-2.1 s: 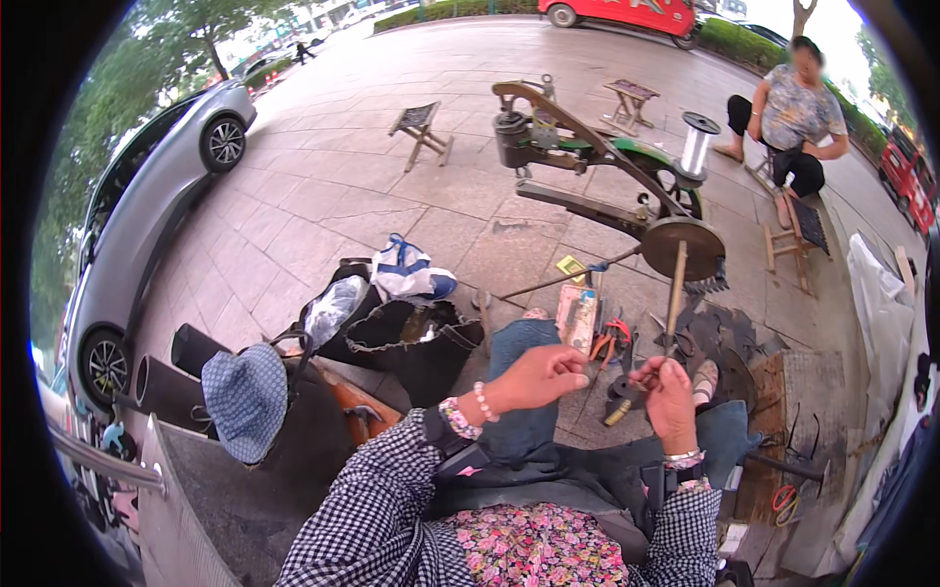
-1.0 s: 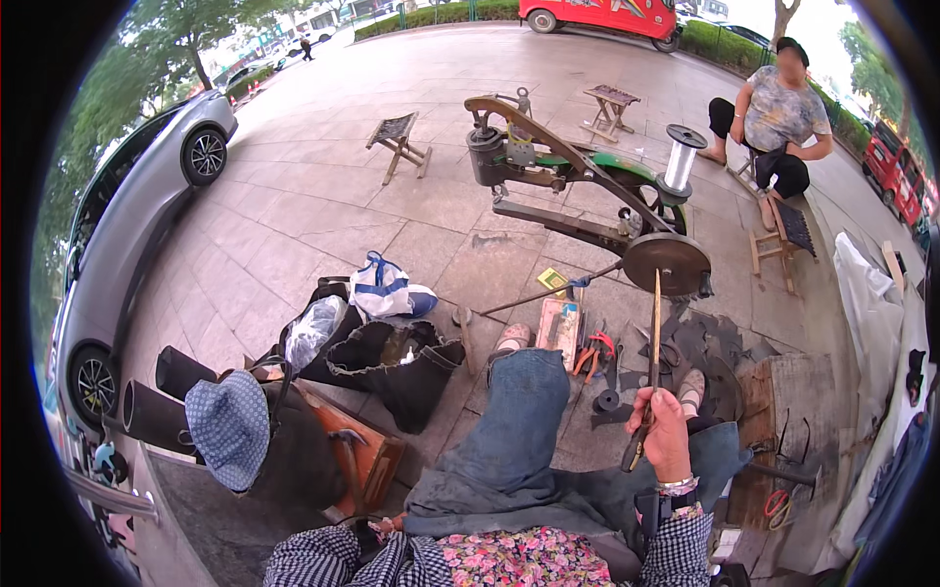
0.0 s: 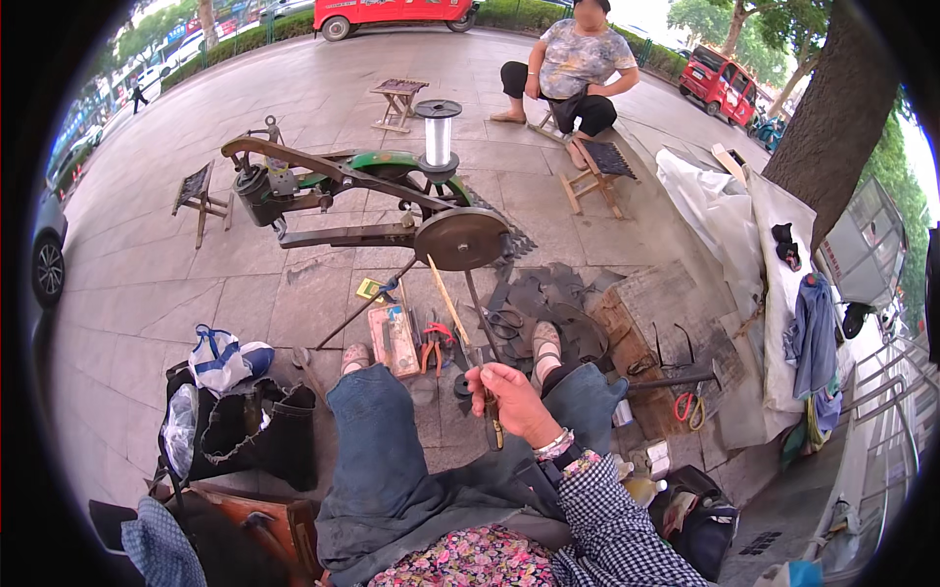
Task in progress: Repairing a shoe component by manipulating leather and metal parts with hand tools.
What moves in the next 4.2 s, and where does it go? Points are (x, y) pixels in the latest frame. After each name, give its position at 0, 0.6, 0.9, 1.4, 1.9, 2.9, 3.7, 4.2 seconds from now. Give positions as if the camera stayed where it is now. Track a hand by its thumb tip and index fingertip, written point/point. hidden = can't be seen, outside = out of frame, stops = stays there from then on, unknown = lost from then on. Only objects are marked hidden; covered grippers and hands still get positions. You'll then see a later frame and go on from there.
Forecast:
thin wooden stick: (454, 311) (450, 313) (444, 318) (435, 323) (439, 326) (411, 338) (421, 344) (403, 347)
left hand: (368, 506)/(390, 502) (344, 542)/(369, 527) (331, 570)/(358, 548) outside/(336, 563) (306, 552)/(315, 558) (300, 529)/(310, 533) (324, 533)/(334, 535) (308, 533)/(318, 532)
right hand: (485, 372)/(470, 378) (484, 373)/(469, 380) (482, 374)/(467, 381) (476, 377)/(462, 382) (477, 379)/(464, 384) (467, 395)/(451, 399) (471, 395)/(458, 400) (450, 389)/(440, 394)

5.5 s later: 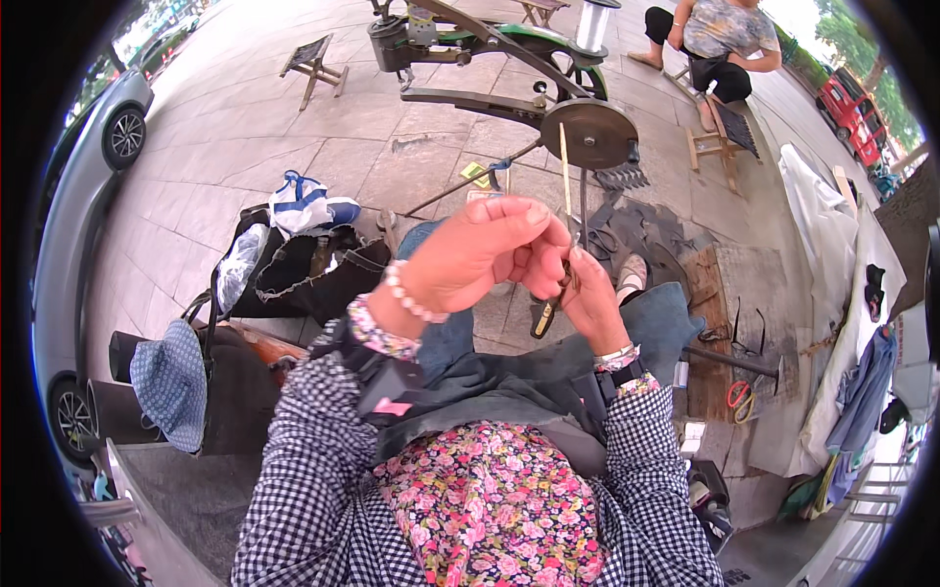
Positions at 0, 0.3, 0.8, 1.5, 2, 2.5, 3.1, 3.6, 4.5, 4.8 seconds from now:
thin wooden stick: (567, 191) (603, 193) (601, 192) (572, 206) (556, 220) (552, 207) (505, 235) (513, 258) stops
screwdriver with black and yellow handle: (546, 313) (553, 304) (524, 296) (520, 275) (518, 277) (513, 260) (489, 262) (488, 269) (498, 276) (498, 273)
left hand: (539, 223)/(556, 248) (545, 275)/(548, 278) (537, 288)/(540, 287) (518, 291)/(529, 262) (515, 289)/(526, 263) (524, 275)/(525, 254) (509, 246)/(505, 247) (505, 246)/(505, 242) (519, 271)/(523, 260) (518, 267)/(522, 257)
right hand: (579, 251)/(560, 254) (599, 251)/(578, 247) (592, 252)/(578, 247) (565, 261)/(555, 256) (560, 270)/(549, 264) (559, 269)/(551, 255) (535, 281)/(523, 286) (535, 294)/(517, 288) (535, 276)/(524, 294) (535, 278)/(524, 290)

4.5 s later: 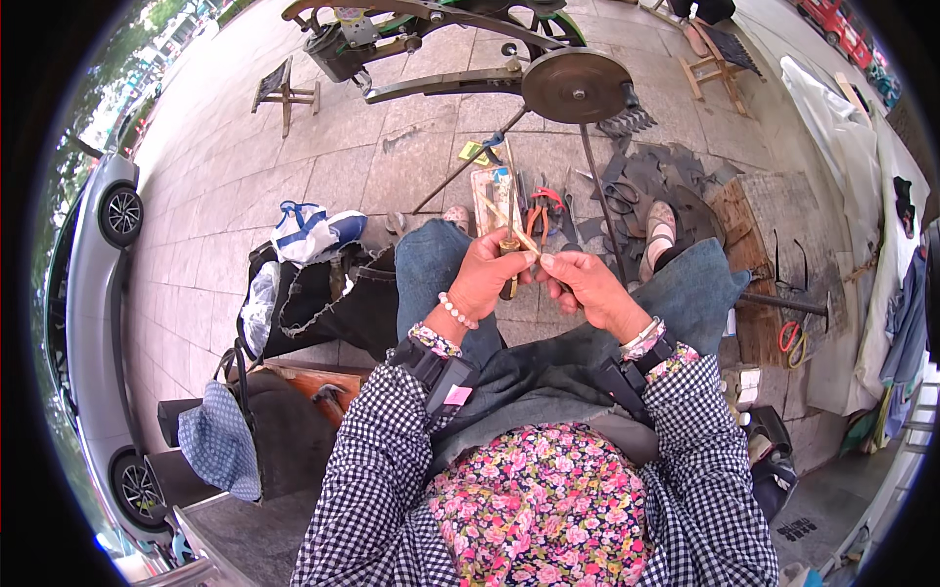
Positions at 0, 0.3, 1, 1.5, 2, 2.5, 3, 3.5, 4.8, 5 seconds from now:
thin wooden stick: (520, 238) (526, 242) (594, 220) (590, 240) (536, 143) (503, 205) (574, 218) (537, 226) (571, 217) (561, 207)
screwdriver with black and yellow handle: (508, 267) (508, 263) (509, 303) (536, 304) (507, 210) (509, 247) (555, 266) stops
left hand: (531, 255)/(532, 242) (528, 252)/(530, 239) (532, 291)/(539, 263) (543, 326)/(566, 289) (465, 246)/(478, 241) (437, 242)/(454, 250) (433, 270)/(451, 258) (437, 273)/(452, 265) (459, 278)/(472, 264) (482, 256)/(492, 256)
right hand: (548, 257)/(542, 278) (549, 259)/(541, 274) (583, 256)/(581, 256) (571, 265)/(562, 270) (531, 180)/(537, 192) (505, 226)/(511, 232) (569, 240)/(572, 245) (533, 228)/(536, 222) (546, 232)/(553, 231) (554, 229)/(562, 229)

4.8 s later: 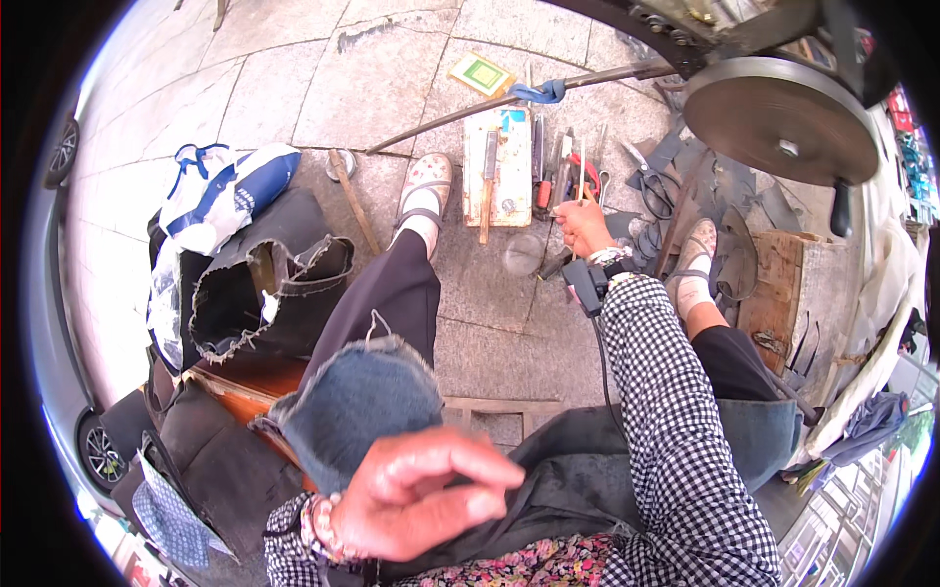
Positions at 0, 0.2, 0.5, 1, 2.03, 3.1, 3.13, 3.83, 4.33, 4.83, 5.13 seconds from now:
thin wooden stick: (590, 198) (593, 199) (631, 267) (634, 346) (663, 287) (655, 299) (656, 298) (649, 293) (649, 292) (639, 292) (664, 301)
flat metal blade: (562, 176) (563, 192) (577, 248) (571, 348) (635, 335) (632, 348) (635, 351) (639, 337) (637, 324) (633, 344) (639, 329)
left hand: (492, 504)/(515, 478) (524, 436)/(537, 423) (555, 375)/(561, 356) (583, 338)/(603, 325) (611, 365)/(606, 359) (609, 374)/(602, 371) (610, 375)/(603, 373) (613, 369)/(600, 371) (611, 360)/(608, 354) (608, 372)/(598, 374) (615, 372)/(611, 368)
right hand: (553, 208)/(562, 208) (575, 228)/(585, 230) (604, 325)/(614, 310) (605, 399)/(604, 379) (655, 360)/(631, 355) (648, 363)/(630, 373) (648, 362)/(631, 375) (647, 364)/(629, 336) (644, 372)/(627, 336) (645, 363)/(629, 331) (657, 371)/(636, 345)

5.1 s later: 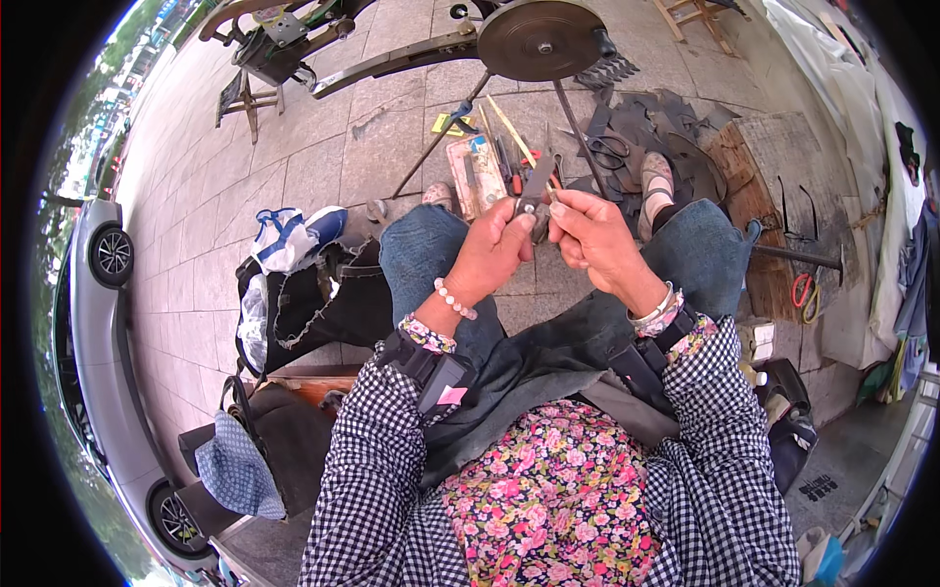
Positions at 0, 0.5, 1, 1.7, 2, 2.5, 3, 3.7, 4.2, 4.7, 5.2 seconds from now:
flat metal blade: (535, 188) (543, 198) (531, 182) (547, 200) (517, 193) (531, 183) (536, 193) (529, 193) (531, 211) (531, 186) (550, 205)
left hand: (534, 222)/(539, 228) (534, 223)/(537, 227) (527, 210)/(533, 211) (533, 234)/(531, 241) (512, 220)/(517, 224) (528, 212)/(534, 221) (528, 219)/(532, 219) (520, 223)/(520, 229) (521, 239)/(524, 245) (526, 215)/(531, 215) (540, 233)/(541, 239)
right hand: (559, 207)/(542, 201) (560, 207)/(543, 202) (554, 209)/(538, 200) (548, 208)/(555, 225) (541, 206)/(530, 220) (560, 200)/(546, 197) (556, 209)/(539, 200) (546, 210)/(534, 204) (541, 207)/(545, 223) (553, 209)/(535, 202) (562, 204)/(552, 213)

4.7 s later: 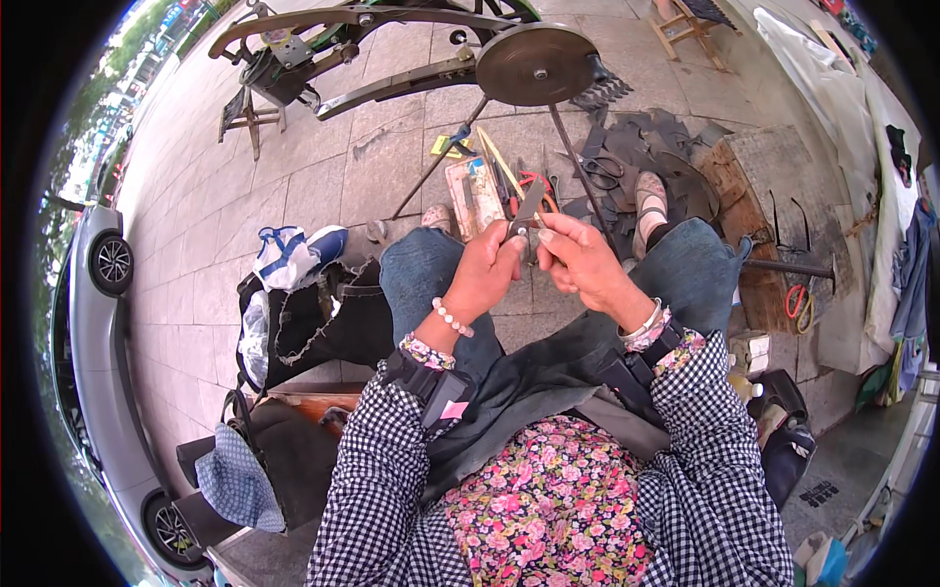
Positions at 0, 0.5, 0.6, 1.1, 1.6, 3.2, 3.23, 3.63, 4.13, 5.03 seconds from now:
thin wooden stick: (517, 188) (536, 193) (534, 190) (527, 190) (532, 194) (536, 198) (537, 196) (536, 185) (533, 184) (530, 192)
flat metal blade: (526, 211) (544, 230) (542, 228) (533, 218) (531, 210) (546, 233) (546, 232) (535, 211) (546, 231) (543, 230)
left hand: (521, 240)/(527, 239) (535, 256)/(536, 262) (534, 257)/(535, 261) (526, 245)/(530, 248) (527, 241)/(526, 248) (537, 251)/(534, 261) (538, 251)/(536, 262) (528, 236)/(530, 238) (540, 251)/(540, 262) (538, 248)/(533, 258)
right hand: (547, 233)/(530, 227) (556, 228)/(546, 237) (553, 229)/(541, 231) (554, 228)/(540, 227) (553, 229)/(538, 226) (558, 230)/(547, 231) (559, 229)/(547, 229) (561, 223)/(544, 216) (559, 225)/(548, 226) (559, 232)/(554, 240)

